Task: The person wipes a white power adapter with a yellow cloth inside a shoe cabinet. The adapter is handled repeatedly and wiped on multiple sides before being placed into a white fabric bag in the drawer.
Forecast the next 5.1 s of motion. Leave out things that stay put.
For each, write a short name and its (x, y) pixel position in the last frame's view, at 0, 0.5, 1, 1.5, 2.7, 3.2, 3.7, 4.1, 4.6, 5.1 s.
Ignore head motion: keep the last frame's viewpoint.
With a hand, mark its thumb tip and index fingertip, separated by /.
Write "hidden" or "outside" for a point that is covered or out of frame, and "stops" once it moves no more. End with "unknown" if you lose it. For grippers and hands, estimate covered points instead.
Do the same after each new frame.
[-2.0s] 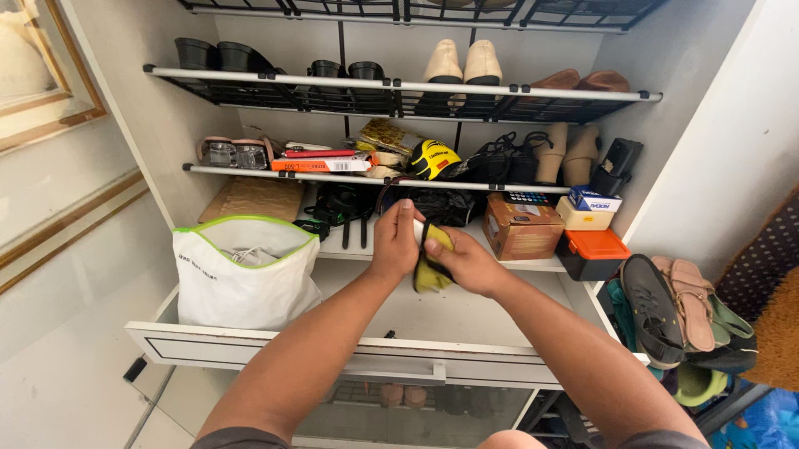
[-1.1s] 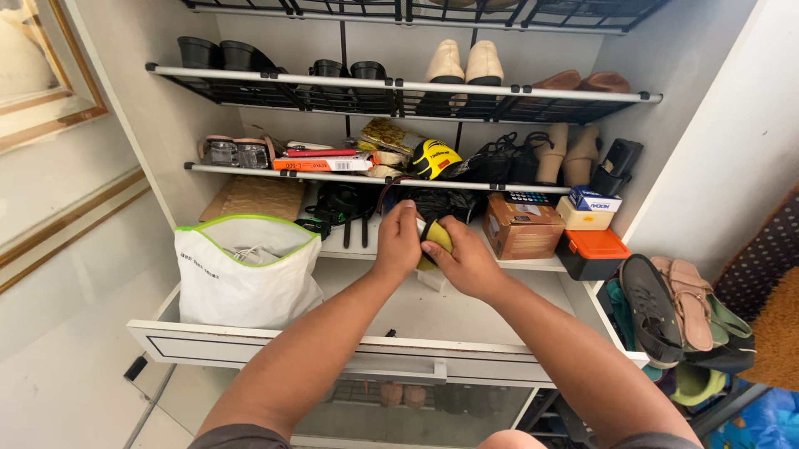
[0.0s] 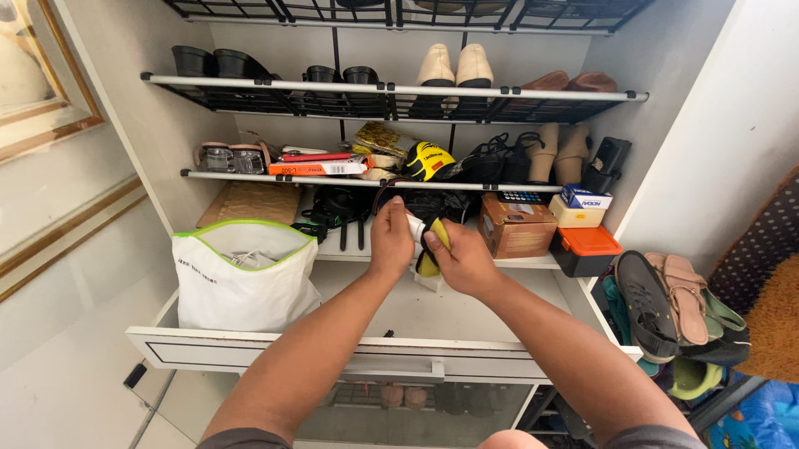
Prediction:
yellow cloth with black trim: (432, 247) (443, 237) (426, 214) (439, 224) (445, 214) (448, 220) (455, 214) (456, 215) (454, 215) (459, 209)
small white power adapter: (415, 227) (423, 210) hidden hidden hidden hidden (426, 218) (428, 213) (430, 206) (425, 211)
left hand: (398, 200)/(410, 220) (420, 205)/(425, 209) (420, 222)/(440, 221) (423, 225)/(434, 232) (406, 214)/(446, 214) (401, 214)/(443, 210) (405, 208)/(449, 214) (404, 206)/(452, 213) (403, 207)/(441, 196) (402, 210)/(433, 199)
right hand: (427, 236)/(435, 240) (442, 220)/(434, 221) (423, 245)/(424, 232) (441, 232)/(444, 224) (440, 234)/(438, 218) (436, 241)/(434, 224) (439, 243)/(441, 221) (437, 238)/(447, 219) stops

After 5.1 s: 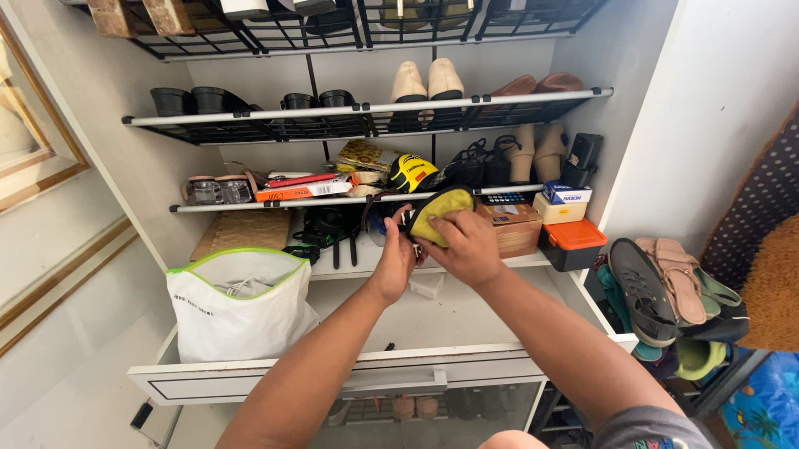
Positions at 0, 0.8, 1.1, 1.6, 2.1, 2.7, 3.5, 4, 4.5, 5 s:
yellow cloth with black trim: (438, 213) (438, 222) (443, 215) (436, 230) (428, 223) (450, 229) (348, 249) (398, 245) (444, 256) (454, 257)
white power adapter with prongs: (426, 284) (426, 284) (426, 284) (426, 284) (426, 284) (426, 284) (426, 284) (426, 284) (433, 289) (430, 301)
left hand: (384, 219)/(414, 206) (407, 220)/(419, 209) (404, 213)/(418, 204) (418, 225)/(415, 210) (427, 238)/(423, 215) (422, 239)/(416, 217) (254, 284)/(254, 259) (280, 246)/(275, 244) (444, 307)/(429, 271) (437, 320)/(424, 280)
right hand: (420, 243)/(430, 222) (424, 240)/(436, 217) (433, 223)/(443, 211) (426, 235)/(431, 224) (429, 245)/(431, 226) (446, 229)/(452, 227) (339, 255)/(354, 248) (393, 250)/(399, 236) (439, 261)/(446, 249) (450, 256)/(457, 250)

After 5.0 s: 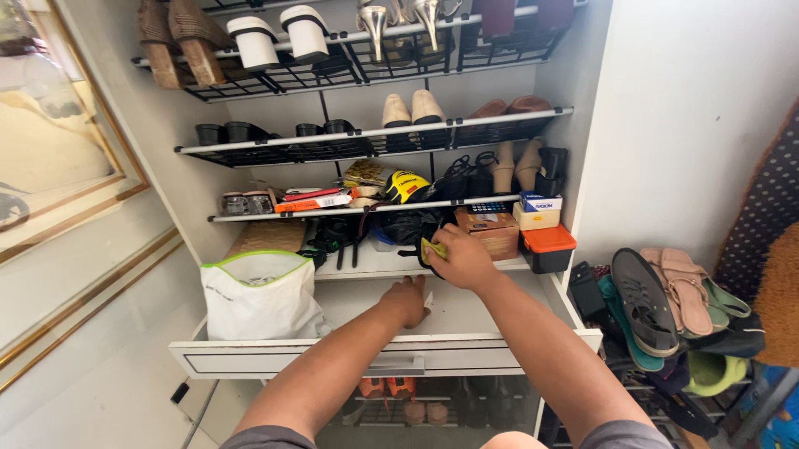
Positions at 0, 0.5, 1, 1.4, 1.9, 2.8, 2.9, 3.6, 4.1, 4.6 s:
yellow cloth with black trim: (432, 252) (441, 231) (418, 216) (404, 227) (412, 226) (418, 237) (420, 232) (415, 227) (395, 246) (406, 222)
white power adapter with prongs: (427, 299) (402, 260) (414, 238) (402, 243) (409, 245) (405, 244) (408, 243) (417, 248) (413, 252) (409, 256)
left hand: (428, 313)/(419, 278) (401, 264)/(400, 253) (418, 251)/(415, 230) (418, 251)/(415, 232) (417, 252)/(410, 236) (410, 251)/(405, 227) (410, 250)/(405, 226) (421, 257)/(423, 233) (393, 231)/(423, 229) (399, 231)/(423, 235)
right hand: (427, 251)/(435, 247) (436, 224)/(442, 222) (406, 210)/(406, 205) (401, 235)/(401, 225) (406, 225)/(408, 225) (414, 240)/(414, 228) (415, 235)/(413, 224) (417, 220)/(414, 216) (399, 254)/(397, 243) (405, 235)/(407, 229)

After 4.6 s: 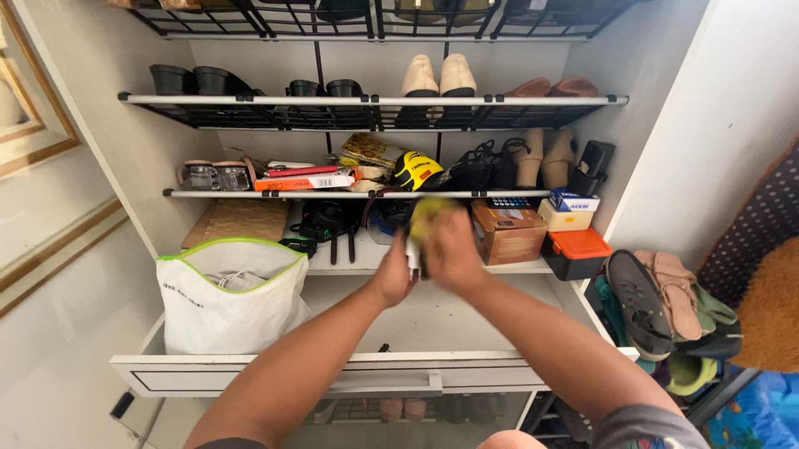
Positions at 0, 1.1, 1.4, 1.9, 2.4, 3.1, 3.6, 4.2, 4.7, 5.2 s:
yellow cloth with black trim: (427, 222) (428, 223) (423, 229) (423, 221) (438, 226) (430, 214) (420, 232) (444, 223) (424, 235) (427, 239)
white power adapter with prongs: (412, 256) (421, 250) (424, 248) (422, 243) (419, 237) (416, 248) (420, 247) (425, 246) (420, 244) (415, 242)
left hand: (407, 228)/(434, 233) (413, 238)/(430, 235) (437, 252)/(431, 236) (437, 252)/(422, 232) (443, 249)/(413, 224) (402, 225)/(426, 226) (403, 233)/(418, 234) (426, 256)/(417, 232) (420, 245)/(403, 212) (427, 248)/(411, 208)
right hand: (424, 238)/(429, 231) (418, 240)/(416, 229) (434, 223)/(429, 222) (420, 248)/(418, 232) (433, 219)/(432, 205) (429, 229)/(432, 218) (416, 257)/(420, 241) (441, 215)/(448, 215) (424, 238)/(429, 222) (427, 231)/(438, 218)

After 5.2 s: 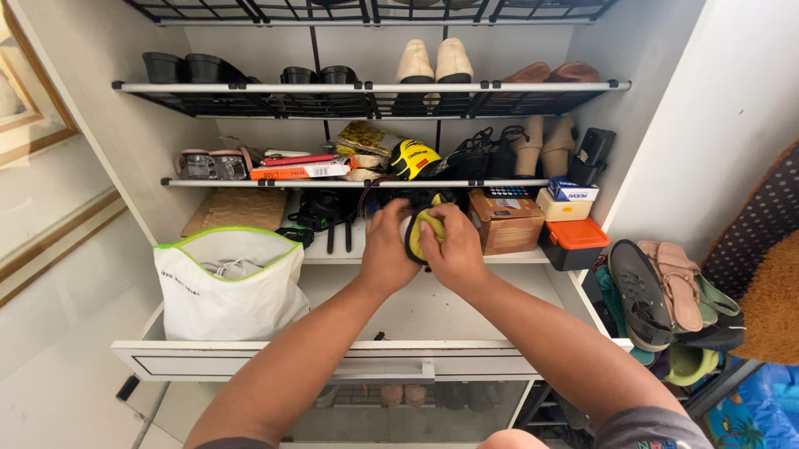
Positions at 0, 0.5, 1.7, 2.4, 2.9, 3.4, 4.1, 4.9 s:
yellow cloth with black trim: (424, 233) (429, 238) (423, 218) (411, 225) (414, 232) (424, 218) (405, 226) (406, 222)
left hand: (424, 243)/(408, 202) (426, 250)/(411, 206) (379, 220)/(414, 216) (407, 229)/(423, 219) (396, 229)/(417, 240) (382, 221)/(419, 233) (385, 217)/(417, 219) (358, 212)/(405, 208)
right hand: (425, 226)/(435, 212) (425, 227)/(435, 212) (415, 232)/(407, 216) (408, 252)/(400, 233) (415, 235)/(417, 234) (420, 226)/(419, 218) (408, 250)/(401, 241) (400, 261)/(386, 241)

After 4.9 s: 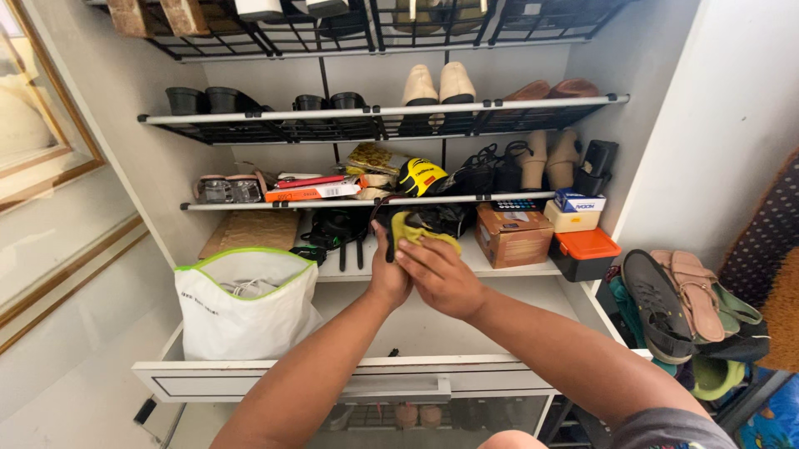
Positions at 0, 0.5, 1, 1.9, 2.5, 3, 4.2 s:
yellow cloth with black trim: (418, 233) (457, 267) (429, 235) (430, 250) (423, 250) (421, 243) (406, 316)
white power adapter with prongs: hidden (420, 241) (423, 242) (417, 251) (408, 253) (408, 246) (392, 270)
left hand: (371, 224)/(416, 219) (420, 226)/(421, 231) (416, 224)/(417, 227) (408, 228)/(408, 238) (400, 221)/(413, 236) (400, 217)/(411, 235) (355, 284)/(415, 266)
right hand: (412, 272)/(398, 251) (436, 251)/(448, 240) (434, 234)/(429, 217) (438, 244)/(436, 223) (423, 256)/(433, 241) (428, 237)/(433, 231) (418, 336)/(411, 312)

